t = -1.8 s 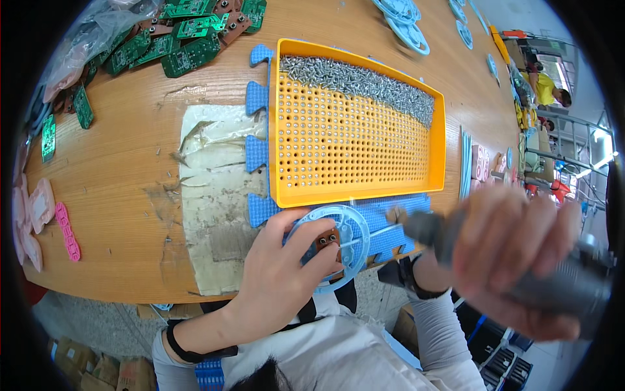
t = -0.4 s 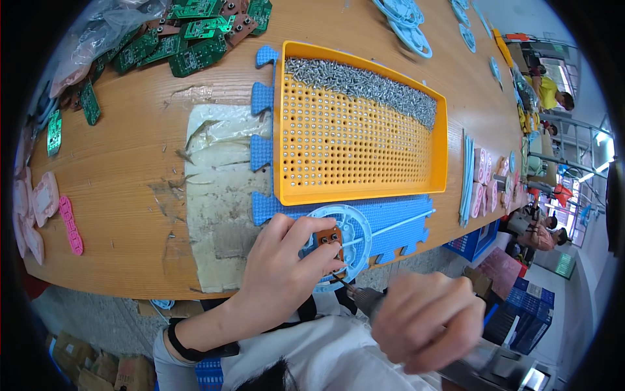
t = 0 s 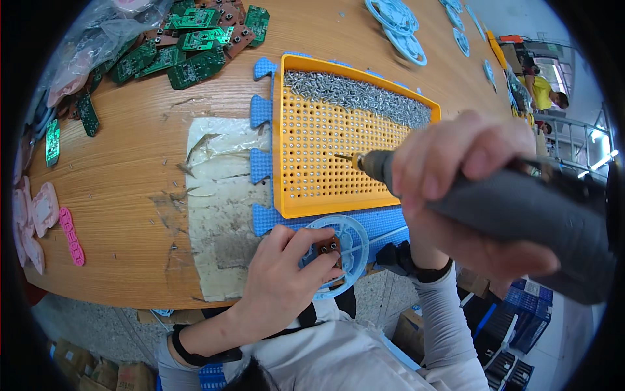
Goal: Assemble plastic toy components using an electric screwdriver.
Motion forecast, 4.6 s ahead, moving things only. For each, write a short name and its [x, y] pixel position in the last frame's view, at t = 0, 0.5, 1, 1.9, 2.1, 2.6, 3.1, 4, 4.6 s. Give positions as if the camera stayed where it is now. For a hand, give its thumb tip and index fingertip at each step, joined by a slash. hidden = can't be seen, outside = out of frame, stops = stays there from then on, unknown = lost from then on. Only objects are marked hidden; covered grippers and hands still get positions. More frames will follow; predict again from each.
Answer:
grey electric screwdriver: [488, 203] [479, 173] [495, 311] [431, 345] [434, 348] [490, 303] [488, 177] [472, 311] [466, 309]
right hand: [535, 309]/[486, 162] [475, 276]/[446, 137] [512, 356]/[507, 316] [414, 350]/[403, 347] [414, 350]/[398, 346] [519, 342]/[491, 321] [538, 258]/[456, 139] [470, 390]/[446, 305] [462, 386]/[416, 299]

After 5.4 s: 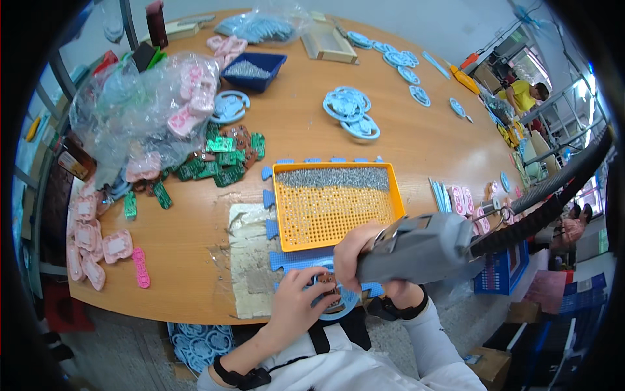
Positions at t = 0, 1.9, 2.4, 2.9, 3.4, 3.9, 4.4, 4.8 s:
grey electric screwdriver: [415, 251] [399, 208] stops
blue steering wheel shell with antenna: [330, 290] [320, 271] [320, 271] [320, 278] [320, 281] [319, 283] [318, 283] [314, 284]
blue steering wheel back cover: [347, 102] [370, 295] [332, 308] [325, 288] [320, 288] [320, 287] [316, 289] [311, 287]
left hand: [334, 299]/[331, 288] [380, 317]/[371, 279] [326, 310]/[326, 284] [306, 292]/[295, 264] [300, 295]/[295, 265] [299, 296]/[295, 265] [297, 297]/[294, 266] [308, 291]/[298, 263]
right hand: [404, 304]/[347, 276] [383, 280]/[386, 257] [338, 322]/[334, 284] [335, 302]/[322, 265] [332, 301]/[313, 266] unknown

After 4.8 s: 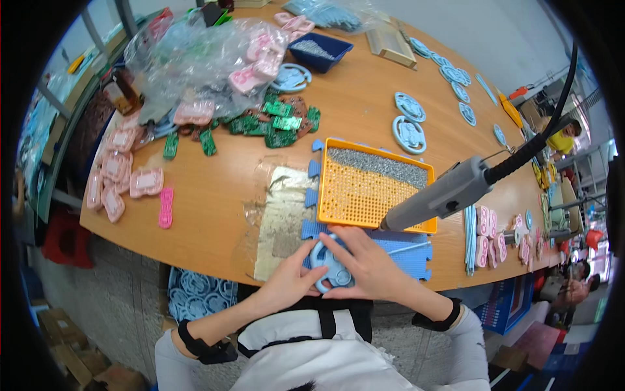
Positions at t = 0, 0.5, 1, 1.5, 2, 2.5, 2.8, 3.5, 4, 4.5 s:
blue steering wheel shell with antenna: [334, 264] [324, 273] [328, 273] [338, 275] [361, 290] [353, 296] [353, 282] [391, 281] [393, 266] [406, 273]
blue steering wheel back cover: [335, 263] [324, 271] [328, 270] [335, 267] [359, 282] [351, 284] [350, 286] [390, 278] [391, 264] [403, 272]
left hand: [326, 269]/[322, 241] [319, 282]/[319, 261] [312, 275]/[314, 252] [318, 260]/[316, 234] [352, 287]/[346, 257] [332, 300]/[332, 264] [350, 274]/[350, 259] [381, 267]/[387, 269] [391, 253]/[389, 260] [399, 255]/[404, 258]
right hand: [329, 292]/[326, 237] [312, 297]/[306, 244] [315, 264]/[315, 240] [333, 269]/[336, 255] [358, 298]/[361, 279] [372, 289]/[376, 274] [372, 262]/[373, 253] [374, 305]/[376, 295] [377, 292]/[381, 283] [412, 294]/[408, 282]

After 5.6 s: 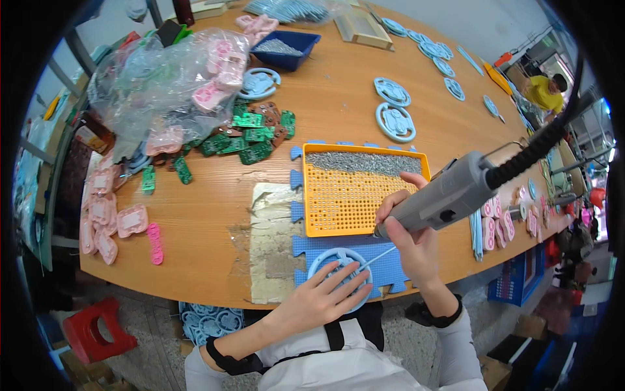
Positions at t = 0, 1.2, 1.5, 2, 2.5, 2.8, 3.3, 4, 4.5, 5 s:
grey electric screwdriver: [437, 200] [395, 137] [390, 143] [409, 204] [396, 203] [388, 216] [399, 219] [423, 167] [446, 196] [433, 246]
blue steering wheel shell with antenna: [339, 281] [353, 279] [352, 279] [354, 276] [353, 276] [356, 278] [352, 277] stops
blue steering wheel back cover: [339, 278] [353, 277] [352, 277] [354, 274] [354, 274] [356, 276] [352, 275] stops
left hand: [344, 299]/[366, 283] [363, 300]/[379, 281] [365, 299]/[378, 283] [360, 304]/[377, 284] [360, 303]/[374, 287] [361, 303]/[374, 289] [359, 303]/[371, 291] [364, 299]/[380, 284] [365, 300]/[379, 286] [364, 298]/[375, 287]
right hand: [386, 220]/[404, 174] [447, 207]/[397, 149] [454, 219]/[403, 149] [426, 251]/[426, 220] [403, 243]/[403, 229] [394, 252]/[390, 245] [393, 261]/[396, 249] [473, 227]/[428, 159] [499, 246]/[461, 182] [418, 284]/[425, 269]

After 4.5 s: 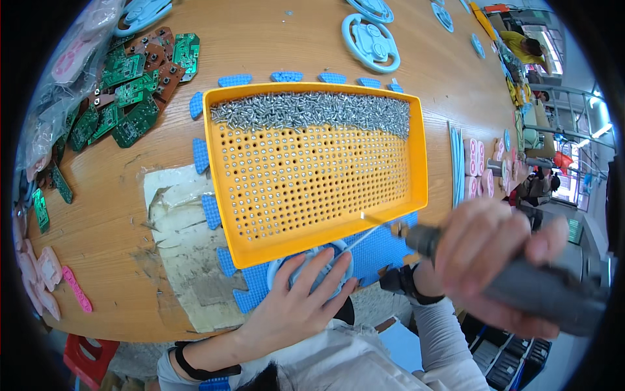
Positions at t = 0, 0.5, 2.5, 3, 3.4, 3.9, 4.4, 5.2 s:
grey electric screwdriver: [508, 276] [455, 342] [490, 228] [488, 239] [460, 338] [381, 368] [356, 385] [391, 373]
blue steering wheel shell with antenna: [310, 274] [307, 272] [310, 274] [308, 274] [314, 270] [318, 264] stops
blue steering wheel back cover: [310, 272] [307, 270] [310, 272] [308, 273] [313, 268] [317, 262] stops
left hand: [330, 300]/[347, 282] [328, 300]/[341, 285] [327, 302]/[347, 280] [327, 300]/[346, 278] [328, 303]/[346, 280] [330, 301]/[340, 274] [342, 313]/[359, 283] [337, 301]/[343, 277]
right hand: [532, 353]/[533, 246] [416, 357]/[429, 339] [506, 303]/[483, 160] [488, 314]/[464, 165] outside/[497, 334] outside/[356, 358] outside/[310, 358] outside/[378, 340]

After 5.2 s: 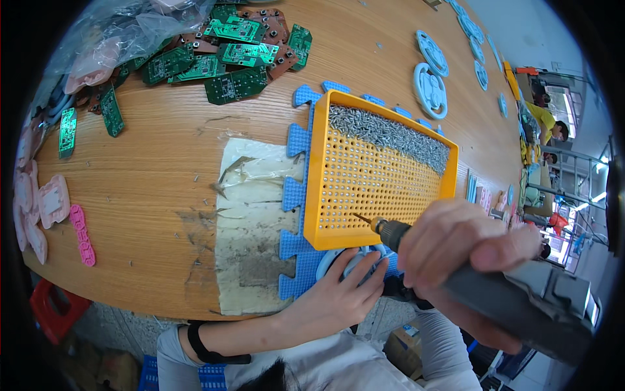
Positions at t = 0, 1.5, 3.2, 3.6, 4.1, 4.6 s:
grey electric screwdriver: [493, 288] [427, 360] [485, 262] [493, 239] [487, 247] [484, 250]
blue steering wheel shell with antenna: [352, 267] [353, 273] [353, 265] [360, 257] [355, 248] [356, 248]
blue steering wheel back cover: [352, 265] [353, 270] [352, 262] [357, 255] [353, 246] [354, 245]
left hand: [362, 303]/[371, 282] [362, 313]/[385, 279] [359, 297]/[376, 270] [380, 296]/[389, 273] [377, 290]/[377, 275] [372, 287]/[372, 279]
right hand: [498, 331]/[491, 263] [406, 364]/[408, 358] [447, 343]/[460, 216] [514, 271]/[497, 205] [503, 282]/[495, 218] [498, 287]/[496, 229]

